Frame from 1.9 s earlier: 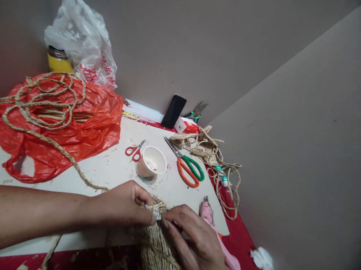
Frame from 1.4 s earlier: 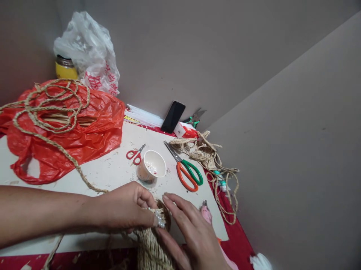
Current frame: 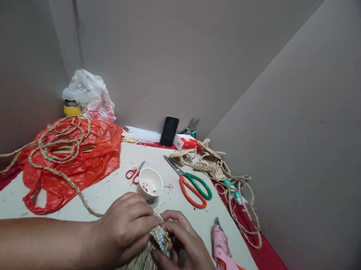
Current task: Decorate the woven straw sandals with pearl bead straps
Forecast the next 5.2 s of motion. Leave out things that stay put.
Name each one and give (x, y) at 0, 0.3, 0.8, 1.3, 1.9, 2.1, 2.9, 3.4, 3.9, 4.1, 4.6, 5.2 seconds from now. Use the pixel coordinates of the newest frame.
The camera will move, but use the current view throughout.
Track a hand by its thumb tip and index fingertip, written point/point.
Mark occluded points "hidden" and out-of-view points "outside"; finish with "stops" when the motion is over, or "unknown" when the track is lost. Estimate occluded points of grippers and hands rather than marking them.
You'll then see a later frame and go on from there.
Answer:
woven straw sandal with pearl strap: (149, 248) (149, 245) (161, 245) (161, 239) (162, 239) (162, 241) (166, 244) (151, 260) (149, 265) (148, 263) (153, 258) (175, 243)
left hand: (146, 231)/(163, 226) (148, 227)/(165, 223) (148, 242)/(167, 234) (166, 255)/(163, 262) (170, 254)/(162, 262) (166, 245)/(164, 259) (158, 239)/(172, 243) (145, 236)/(166, 224) (145, 239)/(162, 227) (147, 238)/(163, 223) (146, 230)/(157, 219) (155, 232)/(161, 194)
right hand: (159, 253)/(155, 237) (164, 254)/(160, 243) (171, 255)/(176, 249) (170, 256)/(171, 254) (169, 259)/(173, 254) (171, 256)/(175, 252) (178, 252)/(182, 247) (169, 253)/(165, 228) (172, 257)/(168, 234) (169, 252)/(163, 229) (169, 247)/(177, 209) (185, 240)/(175, 204)

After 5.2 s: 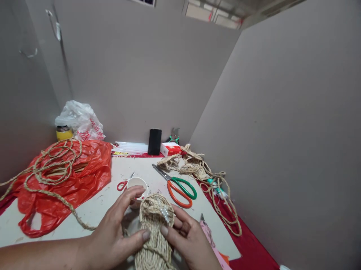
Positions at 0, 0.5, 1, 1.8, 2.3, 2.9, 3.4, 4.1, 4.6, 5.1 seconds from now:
woven straw sandal with pearl strap: (155, 234) (164, 221) (162, 222) (169, 236) (182, 221) (157, 244) (151, 269) (148, 262) (148, 261) (148, 269)
left hand: (141, 230)/(142, 196) (140, 230)/(136, 236) (142, 227)/(140, 237) (144, 195)/(146, 201) (186, 226)/(180, 223) (159, 232)/(149, 248) (161, 259)/outside (158, 253)/(147, 266) (156, 248)/(148, 260) (153, 241)/outside
right hand: (159, 228)/(157, 204) (174, 214)/(172, 202) (171, 215)/(170, 202) (177, 222)/(175, 210) (173, 230)/(176, 206) unknown

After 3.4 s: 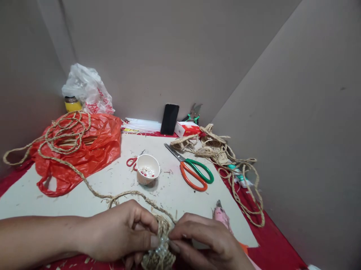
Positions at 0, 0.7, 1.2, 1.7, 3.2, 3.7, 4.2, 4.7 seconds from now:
woven straw sandal with pearl strap: (159, 246) (155, 238) (155, 238) (155, 244) (157, 243) (160, 244) (157, 243) (145, 247)
left hand: (171, 242)/(156, 255) (167, 233)/(154, 241) (165, 229)/(155, 235) (162, 220)/(147, 248) (147, 246)/(158, 248) (148, 250)/(153, 251) (147, 230)/(155, 232) (151, 232)/(171, 203)
right hand: (169, 241)/(165, 249) (166, 235)/(163, 245) (174, 227)/(165, 217) (164, 228)/(150, 219) (169, 228)/(155, 218) (171, 232)/(155, 220) (175, 230)/(155, 218) (164, 225)/(151, 214)

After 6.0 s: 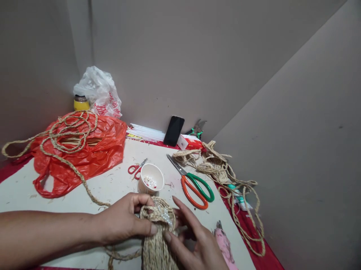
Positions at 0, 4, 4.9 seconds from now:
woven straw sandal with pearl strap: (158, 237) (140, 253) outside
left hand: (158, 237)/(152, 218) (133, 225)/(136, 229) (156, 258)/(158, 255)

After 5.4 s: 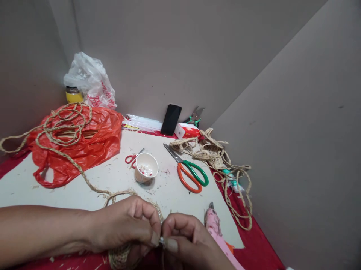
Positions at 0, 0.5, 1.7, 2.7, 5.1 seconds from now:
woven straw sandal with pearl strap: (131, 246) (140, 236) (140, 236) (156, 240) (151, 240)
small pearl bead: (162, 241) (200, 217) (182, 212) (174, 230) hidden
left hand: (156, 242)/(155, 243) (147, 225)/(142, 223) (147, 237)/(141, 241) (160, 214)/(151, 244) (164, 241)/(158, 243)
right hand: (165, 242)/(165, 243) (203, 218)/(201, 222) (182, 212)/(184, 217) (176, 227)/(175, 233) unknown

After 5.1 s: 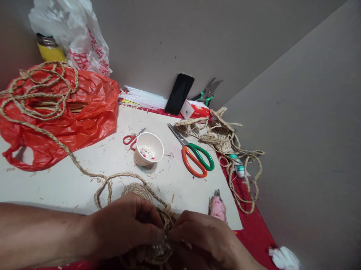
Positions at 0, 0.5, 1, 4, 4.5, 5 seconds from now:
woven straw sandal with pearl strap: (151, 232) (157, 230) (153, 214) (156, 227) (155, 229) (152, 230)
left hand: (167, 236)/(160, 234) (168, 222)/(160, 219) (162, 209)/(152, 205) (164, 203)/(152, 214) (165, 211)/(154, 218) (166, 219)/(156, 223)

